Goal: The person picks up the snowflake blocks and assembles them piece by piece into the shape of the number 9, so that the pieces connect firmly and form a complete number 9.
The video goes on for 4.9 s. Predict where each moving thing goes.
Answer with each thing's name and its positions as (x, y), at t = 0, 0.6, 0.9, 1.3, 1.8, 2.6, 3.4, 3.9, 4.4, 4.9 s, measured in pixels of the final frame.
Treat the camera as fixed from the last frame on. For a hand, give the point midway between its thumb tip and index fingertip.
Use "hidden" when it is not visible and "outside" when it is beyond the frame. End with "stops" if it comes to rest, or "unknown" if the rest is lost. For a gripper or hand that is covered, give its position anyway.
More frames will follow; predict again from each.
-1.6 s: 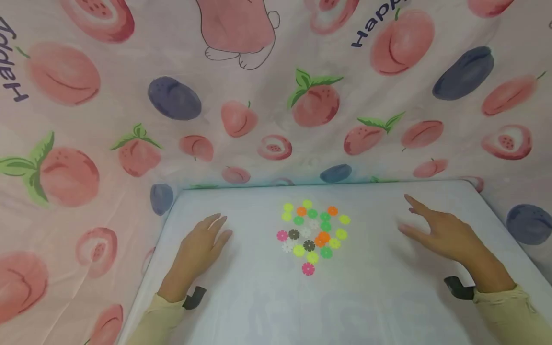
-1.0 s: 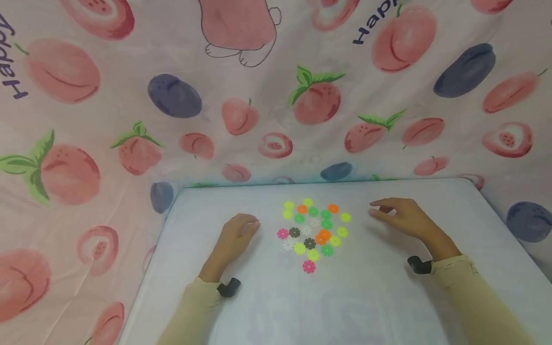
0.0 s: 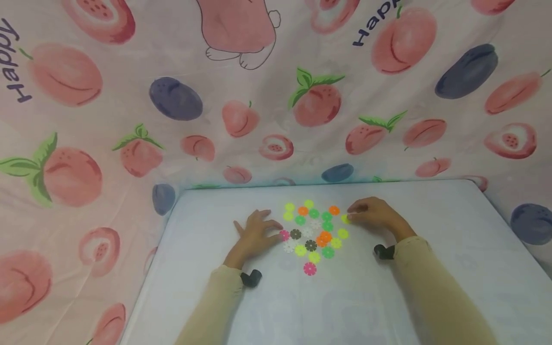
pink snowflake block: (285, 235) (284, 234) (283, 234) (282, 236) (283, 233) (297, 236) (308, 237) stops
yellow snowflake block: (346, 219) (346, 219) (347, 219) (348, 220) (345, 222) (334, 226) (324, 232) (321, 233) (318, 235) (316, 237)
left hand: (284, 233) (283, 233) (283, 234) (282, 234) (283, 230) (299, 234) (306, 237) stops
right hand: (349, 214) (348, 218) (348, 219) (351, 219) (347, 221) (336, 227) (328, 233) (324, 234) (323, 237) (322, 240)

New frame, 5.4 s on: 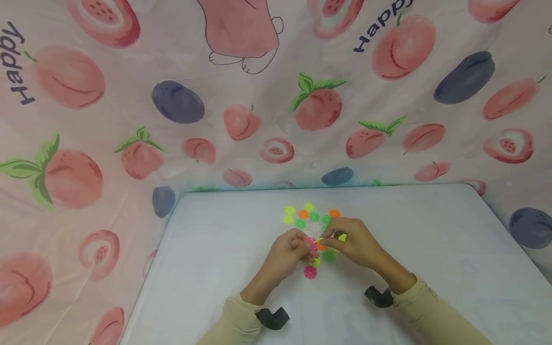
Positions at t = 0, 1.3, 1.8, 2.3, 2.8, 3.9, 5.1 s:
yellow snowflake block: (342, 237) (342, 237) (343, 237) (343, 238) (343, 238) (327, 241) (322, 240)
right hand: (323, 242) (344, 231) (345, 235) (346, 236) (345, 238) (327, 242) (322, 244)

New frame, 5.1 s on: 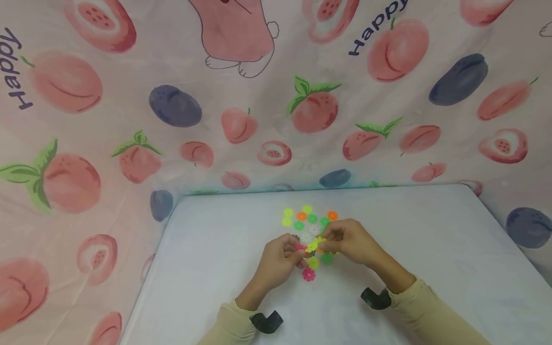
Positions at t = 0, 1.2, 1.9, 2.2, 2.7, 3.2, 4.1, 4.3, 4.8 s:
pink snowflake block: (301, 247) (306, 265) (300, 260) (300, 263) (303, 267) (303, 269) (303, 271) (300, 275) (298, 272)
yellow snowflake block: (311, 246) (308, 255) (300, 251) (300, 254) (302, 256) (303, 258) (304, 261) stops
yellow snowflake block: (319, 241) (308, 244) (299, 240) (299, 243) (300, 245) (302, 248) (307, 250) stops
yellow snowflake block: (335, 249) (335, 249) (335, 249) (334, 249) (335, 247) (329, 244) (314, 245) (310, 247) (309, 247)
left hand: (305, 252) (309, 247) (302, 240) (299, 240) (301, 245) (303, 249) stops
right hand: (320, 246) (323, 235) (336, 244) (336, 246) (338, 246) (332, 243) (318, 245) (317, 248) (315, 249)

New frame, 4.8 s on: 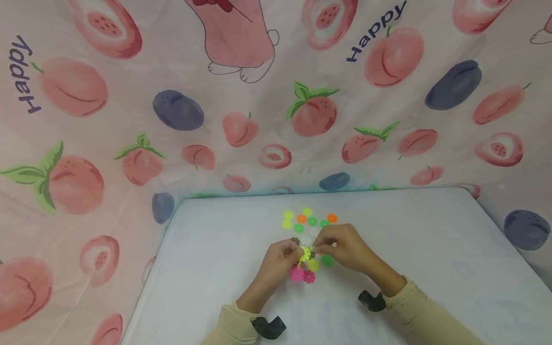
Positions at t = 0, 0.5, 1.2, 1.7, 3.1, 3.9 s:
orange snowflake block: (332, 218) (332, 218) (332, 218) (331, 218) (323, 231) (317, 239)
right hand: (315, 250) (313, 250) (333, 214) (335, 214) (325, 229) (316, 237)

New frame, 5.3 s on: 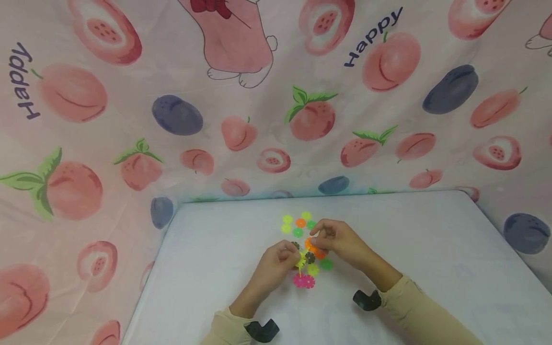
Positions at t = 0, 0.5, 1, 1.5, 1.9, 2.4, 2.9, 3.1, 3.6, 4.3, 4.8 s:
pink snowflake block: (300, 281) (303, 288) (306, 288) (307, 292) (310, 292) (303, 295) (306, 295) (304, 295) (299, 293) (296, 295) (308, 292)
yellow snowflake block: (300, 271) (300, 278) (301, 280) (301, 282) (302, 283) (298, 284) (300, 284) (299, 283) (294, 283) (293, 284) (302, 283)
yellow snowflake block: (300, 262) (298, 268) (296, 270) (295, 272) (294, 275) (292, 274) (294, 274) (293, 273) (290, 271) (290, 274) (296, 274)
yellow snowflake block: (305, 253) (301, 259) (297, 260) stops
orange snowflake block: (310, 244) (303, 247) (296, 249) (295, 250) (295, 253) stops
orange snowflake block: (324, 249) (324, 249) (324, 249) (324, 248) (324, 249) (317, 250) (308, 249) (307, 248) (305, 247) stops
right hand: (311, 239) (309, 238) (323, 241) (325, 247) (327, 247) (320, 247) (313, 247) (312, 248) (309, 249) (310, 253) (313, 243)

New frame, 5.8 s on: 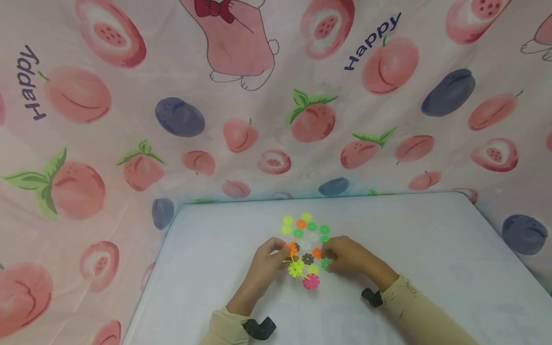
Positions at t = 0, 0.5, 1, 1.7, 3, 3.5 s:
pink snowflake block: (311, 282) (310, 283) (309, 286) (299, 291) stops
yellow snowflake block: (304, 276) (302, 277) (302, 278) (294, 282) stops
green snowflake block: (326, 265) (326, 263) (319, 246) (312, 241) stops
right hand: (326, 264) (328, 260) (321, 245) (313, 238) (311, 234) (311, 240)

